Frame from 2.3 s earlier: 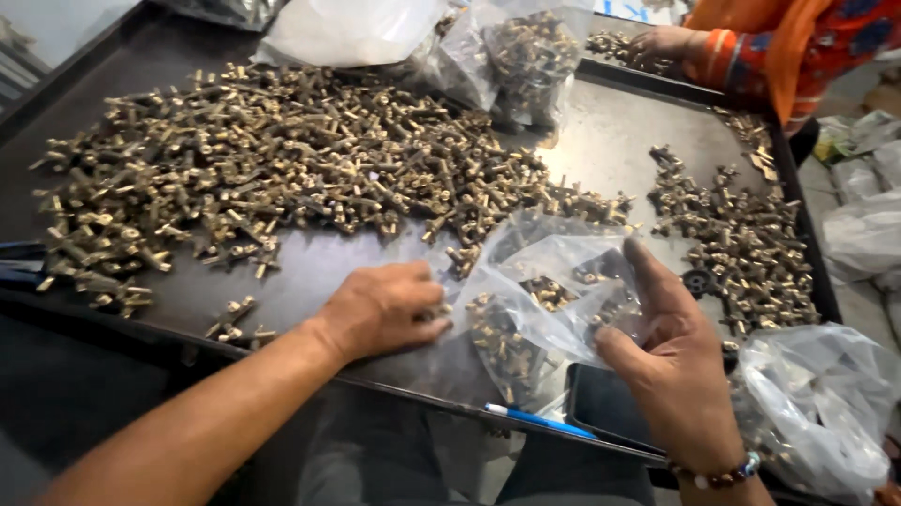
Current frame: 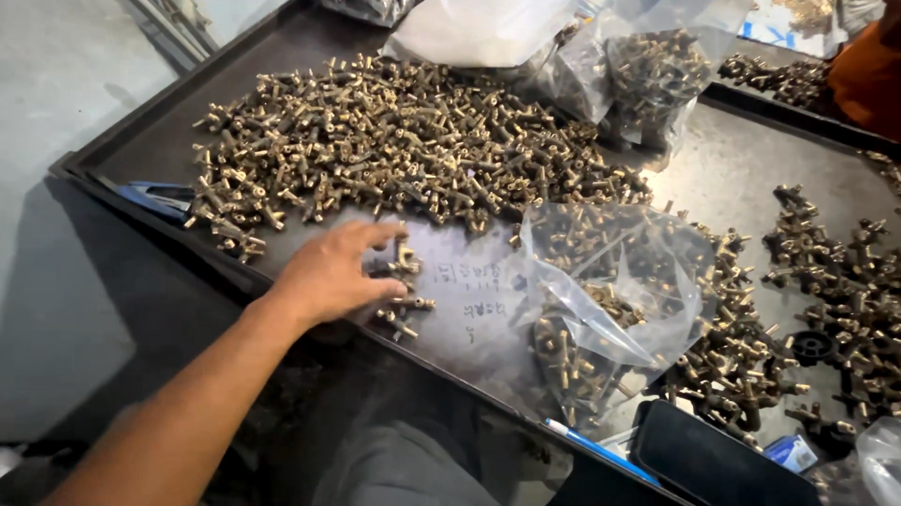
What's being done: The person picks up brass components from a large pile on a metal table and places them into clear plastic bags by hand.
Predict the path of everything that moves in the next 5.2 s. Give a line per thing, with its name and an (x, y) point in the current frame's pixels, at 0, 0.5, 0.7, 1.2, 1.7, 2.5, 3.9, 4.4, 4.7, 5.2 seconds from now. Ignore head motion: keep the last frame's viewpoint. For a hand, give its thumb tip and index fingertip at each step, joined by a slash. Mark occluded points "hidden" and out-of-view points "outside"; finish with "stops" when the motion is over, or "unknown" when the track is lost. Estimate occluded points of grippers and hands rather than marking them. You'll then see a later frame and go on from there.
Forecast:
clear plastic bag of brass parts: (605, 309) (605, 309) (605, 309) (605, 309) (605, 309) (605, 309) (609, 330) stops
handful of brass parts: (400, 281) (402, 286) (406, 289) (409, 285) (431, 289) (458, 224) hidden hidden hidden hidden
handful of brass parts: hidden hidden hidden hidden hidden hidden (410, 265) (430, 282) (438, 294) (443, 285)
left hand: (391, 280)/(386, 227) (373, 288)/(385, 253) (375, 284)/(378, 262) (411, 277)/(413, 237) (433, 339)/(455, 262) (509, 248)/(500, 218) (371, 279)/(391, 234) (404, 278)/(427, 249) (418, 249)/(442, 232) (455, 253)/(456, 234)

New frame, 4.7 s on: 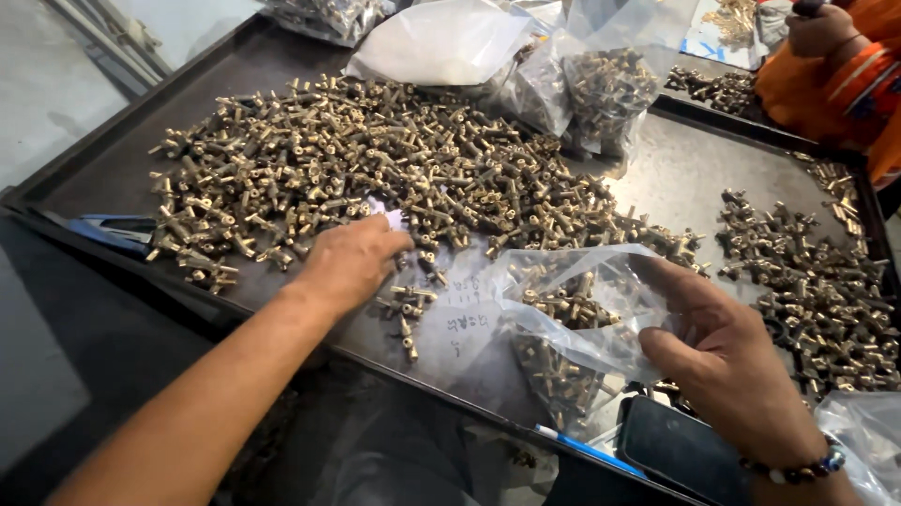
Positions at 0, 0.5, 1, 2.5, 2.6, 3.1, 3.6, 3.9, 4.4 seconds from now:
clear plastic bag of brass parts: (574, 329) (573, 331) (572, 331) (593, 317) (589, 314) (601, 338) (582, 327) stops
handful of brass parts: (407, 306) (412, 298) (408, 301) (479, 256) hidden hidden hidden hidden hidden
handful of brass parts: hidden hidden hidden hidden hidden hidden (412, 243) (438, 291) (448, 295)
left hand: (383, 263)/(406, 244) (422, 264)/(421, 245) (423, 282)/(440, 262) (534, 276)/(525, 252) (480, 305)/(468, 274) (609, 268)/(608, 225) (415, 260)/(395, 218) (411, 325)/(416, 252) (432, 316)/(442, 249)
right hand: (645, 337)/(641, 262) (645, 340)/(642, 266) (644, 338)/(642, 266) (652, 333)/(654, 237) (651, 333)/(656, 238) (640, 332)/(647, 241) (641, 344)/(644, 253) (646, 345)/(648, 258) (653, 345)/(654, 259)

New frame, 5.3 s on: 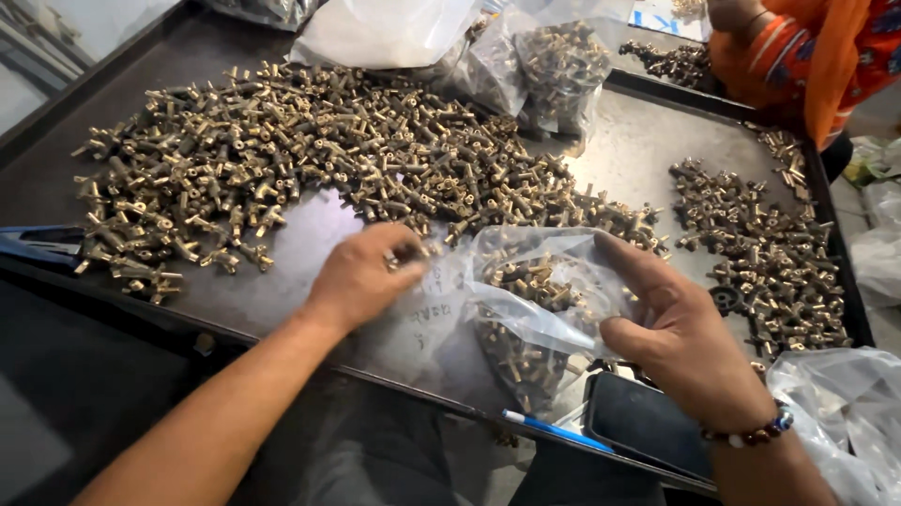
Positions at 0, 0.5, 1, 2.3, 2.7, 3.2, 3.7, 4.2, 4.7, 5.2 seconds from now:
clear plastic bag of brass parts: (532, 312) (534, 309) (539, 299) (534, 307) (528, 311) (515, 312) (511, 315) (516, 313) (515, 314) (532, 300)
handful of brass parts: (404, 257) (390, 294) (374, 287) hidden hidden hidden hidden hidden hidden hidden
handful of brass parts: hidden hidden hidden (402, 224) (359, 297) (349, 298) (345, 301) (344, 302) (348, 301) (410, 203)
left hand: (423, 278)/(420, 258) (403, 294)/(397, 277) (377, 300)/(380, 276) (408, 251)/(404, 211) (328, 321)/(345, 252) (328, 322)/(341, 251) (323, 326)/(337, 261) (333, 333)/(343, 251) (367, 326)/(364, 285) (449, 211)/(442, 194)
right hand: (604, 328)/(600, 242) (597, 323)/(596, 237) (594, 315)/(595, 219) (615, 302)/(596, 266) (600, 320)/(580, 254) (588, 327)/(574, 263) (586, 328)/(577, 264) (588, 329)/(576, 264) (582, 325)/(568, 259) (588, 306)/(579, 216)

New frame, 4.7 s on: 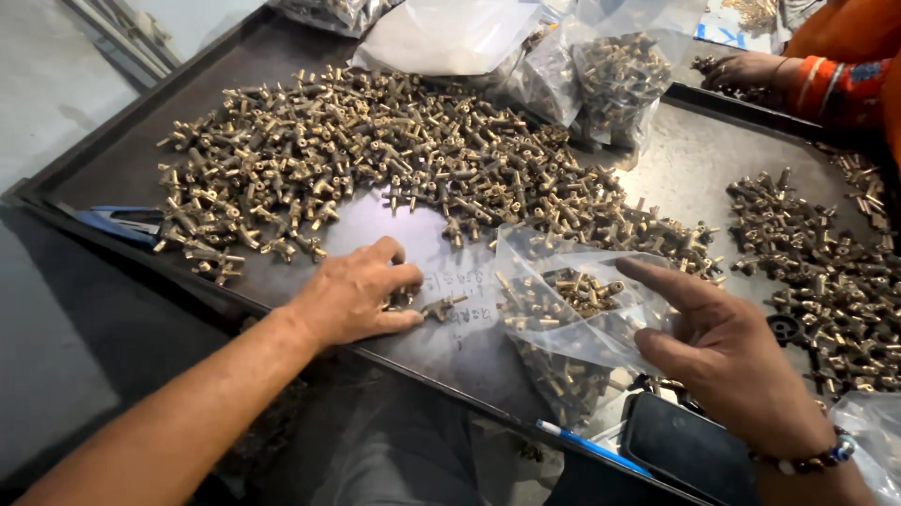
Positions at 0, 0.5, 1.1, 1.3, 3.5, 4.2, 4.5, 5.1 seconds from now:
clear plastic bag of brass parts: (566, 320) (587, 308) (618, 318) (594, 314) hidden hidden hidden hidden
handful of brass parts: (400, 295) (472, 204) hidden hidden hidden hidden hidden hidden
left hand: (417, 321)/(416, 281) (510, 213)/(503, 196) (596, 338)/(585, 288) (586, 311)/(568, 282) (453, 57)/(458, 48) unknown
right hand: (637, 338)/(625, 269) (646, 318)/(641, 225) (656, 291)/(655, 229) (645, 266)/(636, 216) unknown

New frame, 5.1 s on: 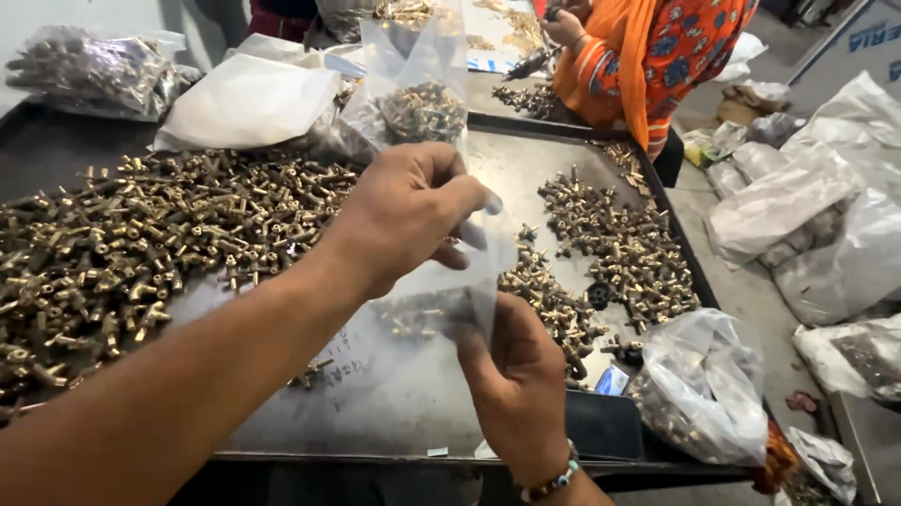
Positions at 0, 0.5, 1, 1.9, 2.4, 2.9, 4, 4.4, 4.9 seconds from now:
clear plastic bag: (443, 288) (581, 278) (467, 398) (431, 365) (514, 274) (508, 290) (511, 296) (501, 296) (466, 315)
handful of brass parts: hidden hidden hidden hidden (133, 345) (222, 406) (259, 372) (344, 348) (321, 356)
left hand: (486, 190)/(479, 210) (499, 172)/(490, 188) (438, 323)/(439, 329) (312, 373)/(344, 352) (192, 364)/(163, 326) (228, 438)/(212, 376) (289, 403)/(275, 351) (352, 382)/(343, 355) (347, 334)/(345, 317)
right hand: (457, 337)/(473, 294) (544, 306)/(534, 302) (424, 360)/(440, 364) (420, 390)/(416, 378) (508, 320)/(487, 265) (494, 346)/(483, 293) (487, 350)/(481, 297) (485, 347)/(476, 294) (422, 363)/(416, 296)

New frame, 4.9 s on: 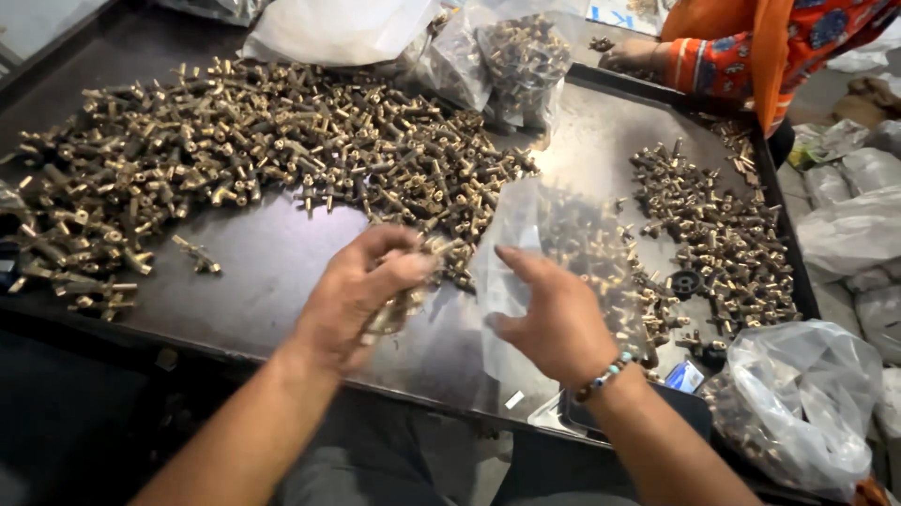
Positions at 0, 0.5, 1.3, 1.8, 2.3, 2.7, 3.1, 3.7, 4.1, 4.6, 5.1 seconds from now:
clear plastic bag: (556, 274) (563, 301) (541, 274) (544, 285) (531, 288) (535, 287) (531, 282) (544, 271) (549, 272) (556, 265) (524, 276)
handful of brass parts: (405, 288) (506, 263) hidden hidden hidden hidden hidden hidden hidden hidden hidden
handful of brass parts: hidden hidden (416, 222) (369, 299) (362, 301) (397, 313) (395, 298) (434, 285) (540, 257) hidden hidden
handful of brass parts: hidden hidden hidden hidden hidden hidden hidden hidden hidden (230, 174) (283, 286)
left hand: (435, 270)/(432, 253) (517, 266)/(501, 235) (427, 247)/(424, 198) (313, 289)/(320, 236) (362, 273)/(357, 241) (411, 349)/(408, 277) (408, 317)/(402, 286) (462, 249)/(457, 231) (539, 259)/(537, 240) (266, 180)/(240, 146) (277, 320)/(264, 233)
right hand: (499, 315)/(504, 245) (503, 326)/(514, 254) (567, 308)/(572, 245) (570, 316)/(577, 255) (553, 318)/(565, 257) (556, 318)/(565, 256) (551, 319)/(552, 250) (521, 310)/(526, 226) (565, 287)/(569, 199) (589, 289)/(610, 214) (560, 307)/(591, 230)

